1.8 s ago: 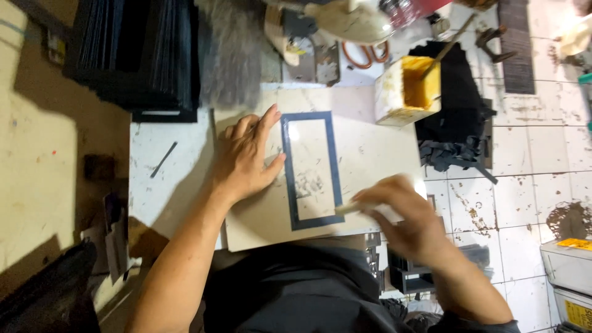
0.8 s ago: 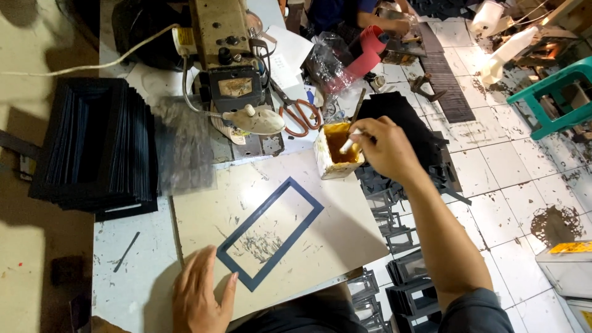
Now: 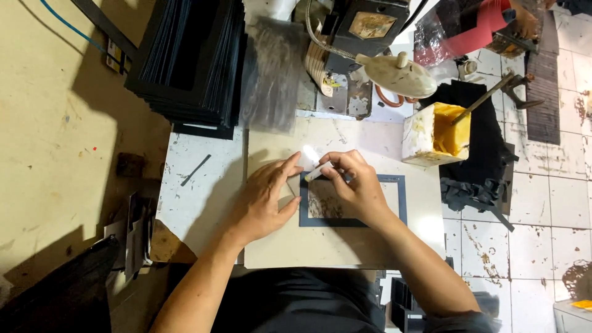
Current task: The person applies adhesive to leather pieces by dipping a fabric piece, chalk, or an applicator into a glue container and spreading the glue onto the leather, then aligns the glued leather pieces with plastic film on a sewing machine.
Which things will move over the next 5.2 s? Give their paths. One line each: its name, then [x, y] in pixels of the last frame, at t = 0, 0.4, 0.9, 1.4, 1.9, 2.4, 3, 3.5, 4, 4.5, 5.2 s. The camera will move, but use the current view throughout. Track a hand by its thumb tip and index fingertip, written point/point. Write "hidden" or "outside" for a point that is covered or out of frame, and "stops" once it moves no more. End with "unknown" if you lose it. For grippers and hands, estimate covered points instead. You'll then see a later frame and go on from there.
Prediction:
dark rectangular leather frame: [352, 200] [352, 200] [352, 200] [352, 200] [335, 201] [327, 196] [343, 195] [339, 189] stops
white stick glue applicator: [318, 171] [316, 169] [314, 201] [366, 202] [423, 116] [429, 121] [364, 162] [327, 134] [327, 152] [327, 194] [346, 243]
left hand: [300, 201]/[297, 151] [300, 200]/[295, 149] [299, 196]/[296, 150] [299, 195]/[301, 151] [301, 210]/[313, 210] [292, 189]/[283, 152] [312, 180]/[309, 131] [310, 178]/[304, 124] [310, 176]/[306, 124] [308, 175]/[303, 123] [307, 176]/[303, 128]
right hand: [323, 171]/[322, 161] [322, 169]/[320, 158] [319, 202]/[318, 191] [377, 208]/[369, 194] [427, 114]/[426, 108] [436, 114]/[435, 107] [378, 156]/[371, 145] [333, 129]/[329, 126] [332, 149]/[332, 142] [333, 196]/[329, 186] [353, 245]/[348, 237]

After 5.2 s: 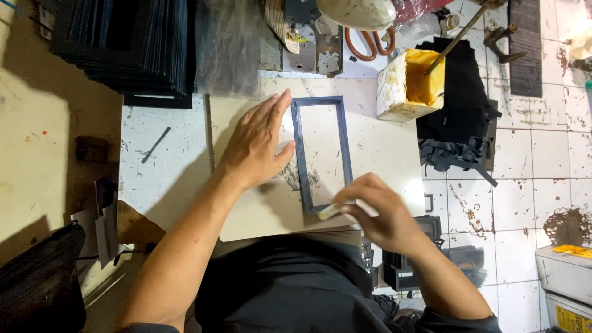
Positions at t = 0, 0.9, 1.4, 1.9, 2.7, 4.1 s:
dark rectangular leather frame: [323, 155] [336, 172] [333, 179] [333, 179] [333, 179] [333, 185]
white stick glue applicator: [334, 209] [368, 154] [254, 170] [241, 171] [300, 185] [490, 101]
left hand: [292, 143]/[283, 90] [277, 178]/[273, 151] [274, 160]/[267, 154] [276, 162]/[266, 150] [274, 155]/[264, 144] [264, 58]/[259, 40]
right hand: [342, 211]/[335, 203] [372, 145]/[368, 135] [312, 170]/[296, 156] [304, 183]/[290, 170] [356, 198]/[354, 189] [390, 173]/[391, 157]

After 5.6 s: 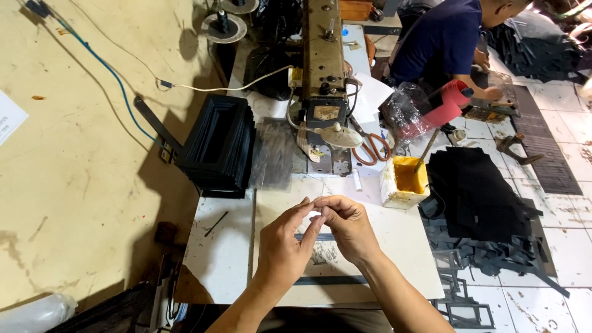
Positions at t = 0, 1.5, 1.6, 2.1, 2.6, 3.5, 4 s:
left hand: [321, 220]/[311, 204] [312, 227]/[319, 202] stops
right hand: [325, 210]/[319, 204] [324, 231]/[318, 219] stops

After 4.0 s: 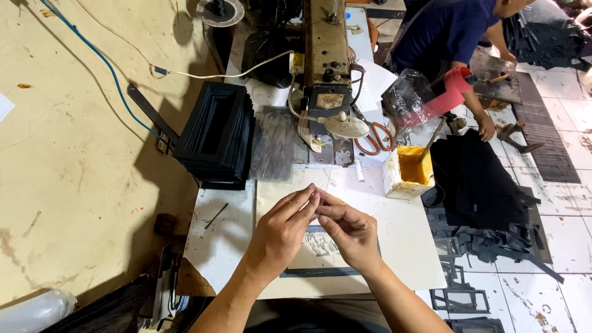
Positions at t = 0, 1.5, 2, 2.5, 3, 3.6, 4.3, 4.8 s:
left hand: [308, 214]/[316, 192] [304, 215]/[314, 192] [306, 216]/[315, 193] [306, 215]/[313, 193] [304, 220]/[315, 196] [302, 219]/[314, 195] [239, 118]/[241, 112] [254, 115]/[254, 113]
right hand: [323, 221]/[318, 209] [322, 222]/[316, 212] [322, 222]/[316, 212] [321, 222]/[315, 213] [321, 220]/[314, 212] [319, 219]/[315, 210] [443, 232]/[438, 225] [513, 292]/[517, 308]

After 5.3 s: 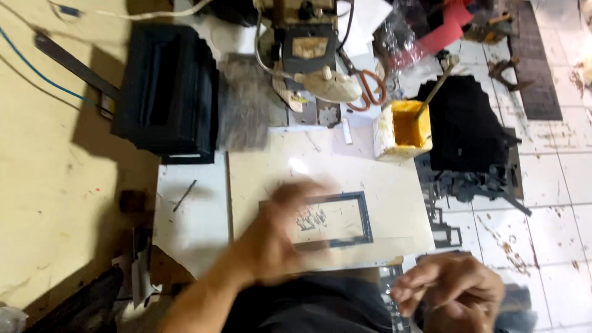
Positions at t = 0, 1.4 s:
clear plastic film sheet: [365, 262] [314, 253]
left hand: [329, 248]/[328, 192] [264, 253]/[265, 249]
right hand: [441, 291]/[440, 299] [374, 256]/[370, 258]

